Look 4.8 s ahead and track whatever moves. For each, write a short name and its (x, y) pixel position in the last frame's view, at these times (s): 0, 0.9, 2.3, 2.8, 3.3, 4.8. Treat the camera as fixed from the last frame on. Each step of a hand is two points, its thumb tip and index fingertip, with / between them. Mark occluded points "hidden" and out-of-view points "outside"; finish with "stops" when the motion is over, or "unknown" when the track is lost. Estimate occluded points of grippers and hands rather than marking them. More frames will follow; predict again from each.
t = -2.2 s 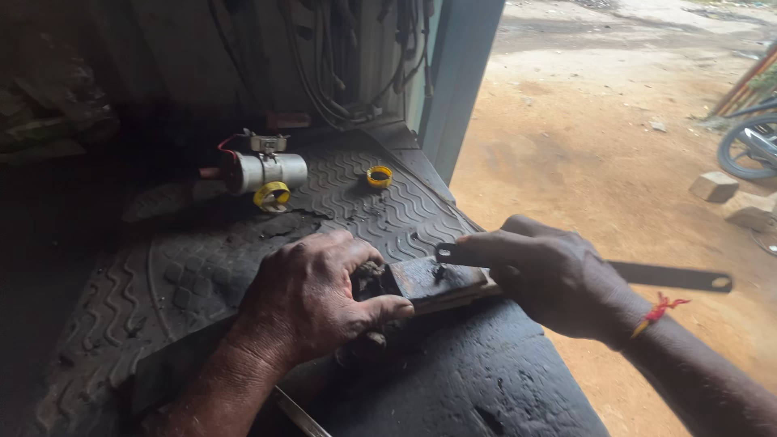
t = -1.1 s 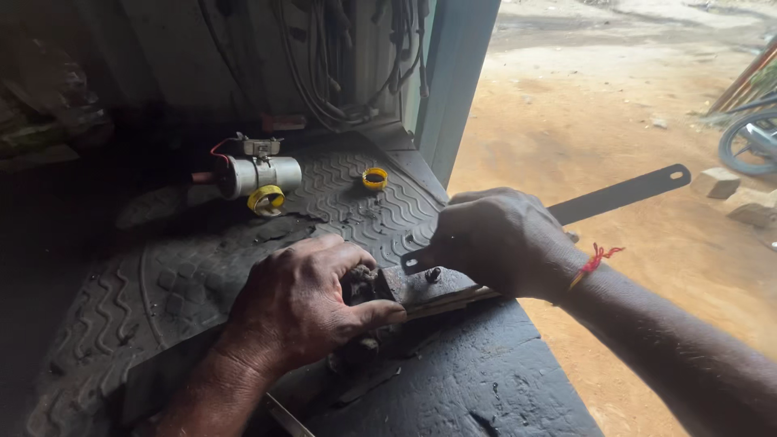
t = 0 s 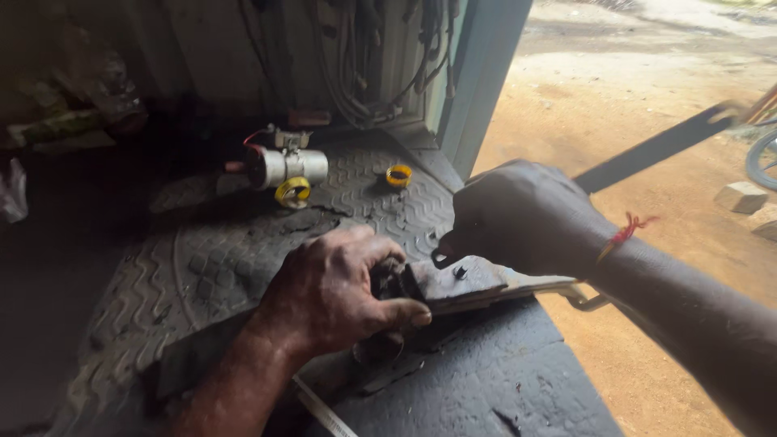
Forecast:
flat dark hacksaw blade: (585, 183) (622, 184) (648, 386) (660, 391) (695, 411) (678, 408)
dirty brown rag: (388, 277) (388, 281) (430, 274) (415, 324) hidden (342, 308)
left hand: (432, 325)/(394, 263) (433, 333)/(389, 260) (435, 215)/(436, 201) (403, 318)/(412, 290) (521, 306)/(511, 302) (310, 295)/(282, 301)
right hand: (444, 250)/(478, 235) (460, 239)/(498, 226) (489, 369)/(513, 362) (510, 383)/(534, 379) (557, 401)/(587, 377) (536, 406)/(558, 388)

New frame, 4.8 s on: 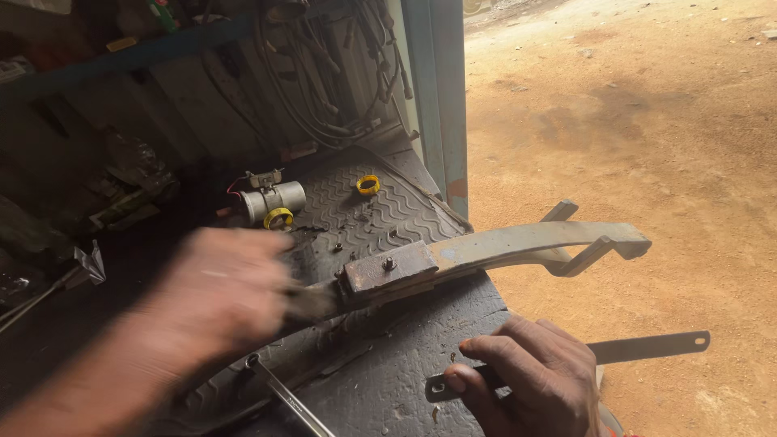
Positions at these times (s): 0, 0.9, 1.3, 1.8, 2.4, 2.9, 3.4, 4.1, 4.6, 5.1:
flat dark hacksaw blade: (580, 357) (572, 361) (574, 359) (583, 366) (572, 366) (588, 375) (519, 366) (491, 339) (478, 320) (460, 327)
dirty brown rag: (303, 303) (414, 252) (389, 258) (450, 228) (289, 382) (418, 382) (309, 308) (313, 293) (325, 287) (327, 289)
left hand: (270, 296)/(252, 303) (408, 251)/(405, 245) (364, 268)/(366, 244) (429, 234)/(423, 230) (251, 380)/(246, 389) (387, 369)/(399, 356) (275, 300)/(292, 276) (281, 299)/(299, 279) (295, 290)/(311, 268) (292, 291)/(304, 267)
right hand: (445, 367)/(468, 349) (443, 366)/(464, 347) (451, 369)/(472, 349) (468, 353)/(487, 333) (479, 358)/(498, 335) (465, 353)/(478, 330) (455, 330)/(458, 312) (477, 323)/(432, 288) (442, 301)/(418, 278) (408, 297)/(407, 286)

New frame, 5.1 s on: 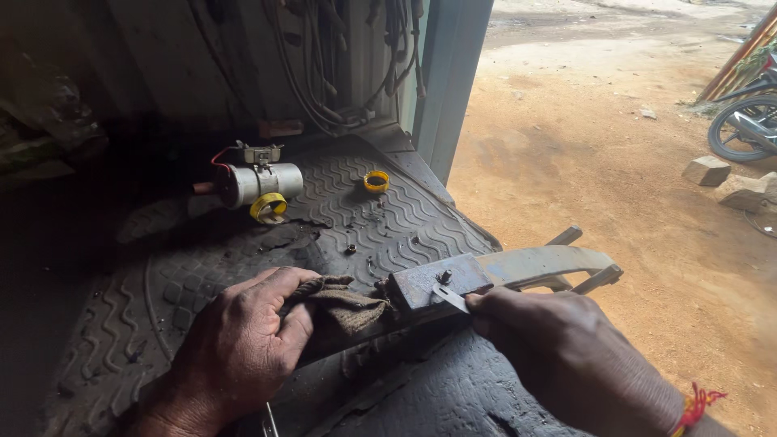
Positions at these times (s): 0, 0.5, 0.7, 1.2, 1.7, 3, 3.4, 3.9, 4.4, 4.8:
flat dark hacksaw blade: (546, 364) (536, 347) (539, 368) (613, 343) (623, 331) (538, 348) (536, 336) (518, 344) (515, 320) (491, 323)
left hand: (302, 307)/(311, 276) (303, 306)/(317, 272) (299, 303)/(305, 272) (300, 310)/(308, 279) (299, 313)/(310, 287) (315, 322)/(315, 296) (337, 330)/(319, 292) (331, 328)/(318, 288) (321, 324)/(316, 281) (335, 326)/(318, 287)
right hand: (476, 324)/(468, 311) (471, 307)/(463, 303) (472, 327)/(466, 305) (553, 303)/(522, 286) (510, 282)/(492, 258) (496, 323)/(479, 276) (496, 310)/(486, 266) (511, 346)/(505, 310) (517, 335)/(496, 310) (488, 333)/(482, 274)

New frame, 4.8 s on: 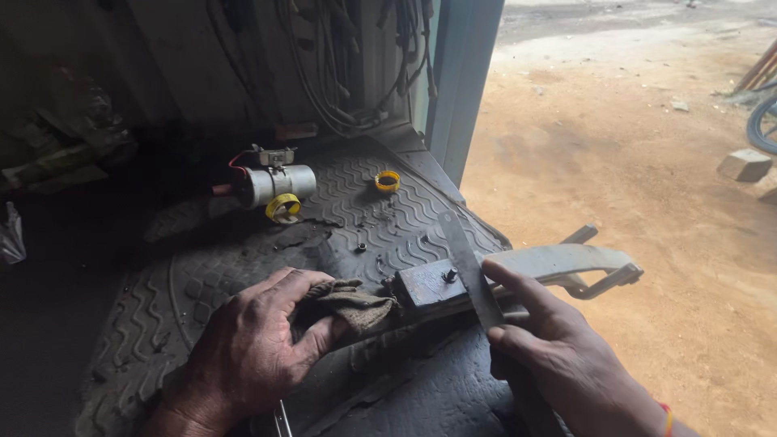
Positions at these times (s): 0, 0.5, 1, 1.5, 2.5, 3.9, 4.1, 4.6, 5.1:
flat dark hacksaw blade: (495, 322) (498, 337) (475, 319) (483, 322) (510, 344) (487, 326) (483, 322) (460, 306) (486, 334)
left hand: (342, 322)/(326, 285) (372, 354)/(334, 286) (373, 358)/(338, 292) (373, 357)/(336, 290) (372, 355)/(334, 285) (372, 361)/(335, 290) (363, 360)/(331, 286) (361, 354)/(326, 284) (373, 357)/(333, 283)
right hand: (492, 331)/(487, 273) (494, 352)/(482, 294) (471, 315)/(461, 264) (477, 325)/(467, 260) (513, 365)/(495, 299) (506, 343)/(470, 274) (488, 328)/(440, 258) (456, 296)/(407, 240) (507, 334)/(458, 265)

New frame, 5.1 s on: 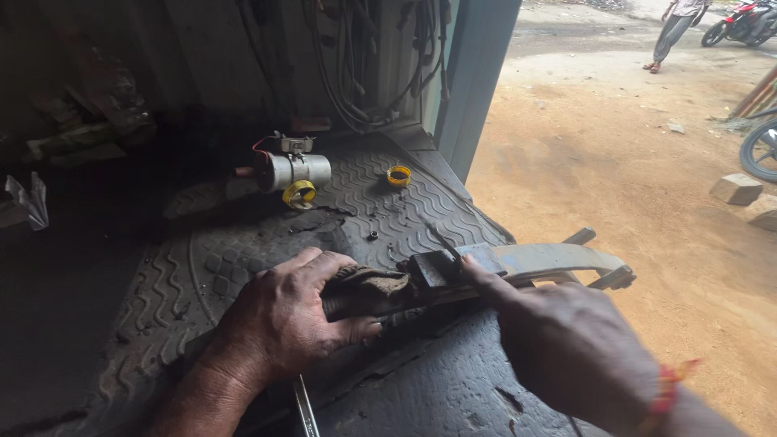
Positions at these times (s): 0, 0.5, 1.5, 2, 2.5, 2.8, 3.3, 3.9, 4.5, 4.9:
flat dark hacksaw blade: (498, 316) (478, 300) (491, 310) (475, 296) (481, 292) (469, 311) (472, 289) (465, 306) (465, 307) (464, 318)
dirty brown rag: (367, 288) (363, 291) (359, 279) (363, 284) (362, 281) (347, 267) stops
left hand: (394, 328)/(354, 261) (384, 330)/(352, 261) (387, 325)/(352, 262) (389, 329)/(351, 266) (381, 309)/(353, 261) (349, 272)/(338, 265) (341, 273)/(339, 261) (340, 276)/(338, 265) (337, 274)/(335, 264) (330, 278)/(333, 269)
right hand: (518, 317)/(474, 250) (497, 313)/(452, 250) (504, 338)/(467, 281) (492, 312)/(449, 253) (479, 282)/(435, 224) (477, 328)/(431, 262) (484, 285)/(432, 237) (476, 317)/(427, 250) (476, 313)/(434, 253) (470, 323)/(431, 259)

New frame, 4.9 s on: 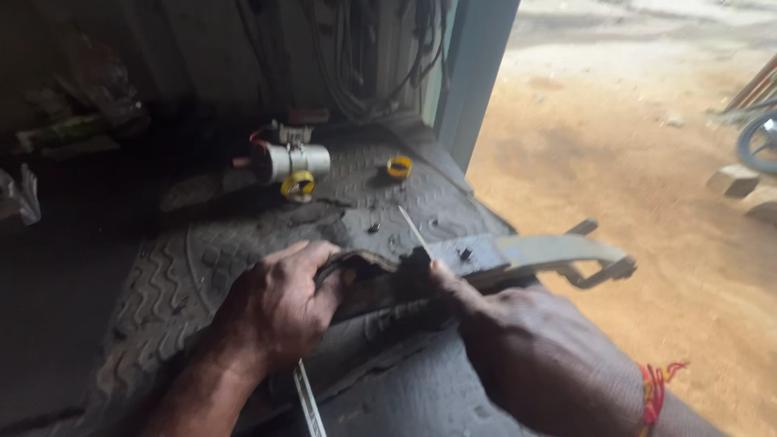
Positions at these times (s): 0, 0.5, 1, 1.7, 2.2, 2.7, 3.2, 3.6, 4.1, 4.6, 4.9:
flat dark hacksaw blade: (471, 310) (472, 281) (476, 314) (561, 266) (535, 248) (536, 240) (571, 245) (571, 251) (574, 257) (533, 255) (592, 267)
left hand: (336, 270)/(338, 262) (348, 262)/(347, 252) (338, 269)/(342, 254) (352, 269)/(337, 265) (348, 269)/(338, 266) (348, 267)/(339, 265) (350, 266)/(342, 256) (352, 265)/(344, 256) (357, 263)/(345, 259) (355, 260)/(346, 251) (350, 264)/(342, 254)
right hand: (477, 315)/(437, 251) (475, 285)/(436, 223) (483, 328)/(447, 263) (554, 277)/(536, 249) (505, 250)/(470, 228) (507, 242)/(469, 221) (531, 246)/(486, 223) (530, 247)/(489, 223) (542, 255)/(503, 230) (506, 257)/(472, 230) (542, 259)/(509, 227)

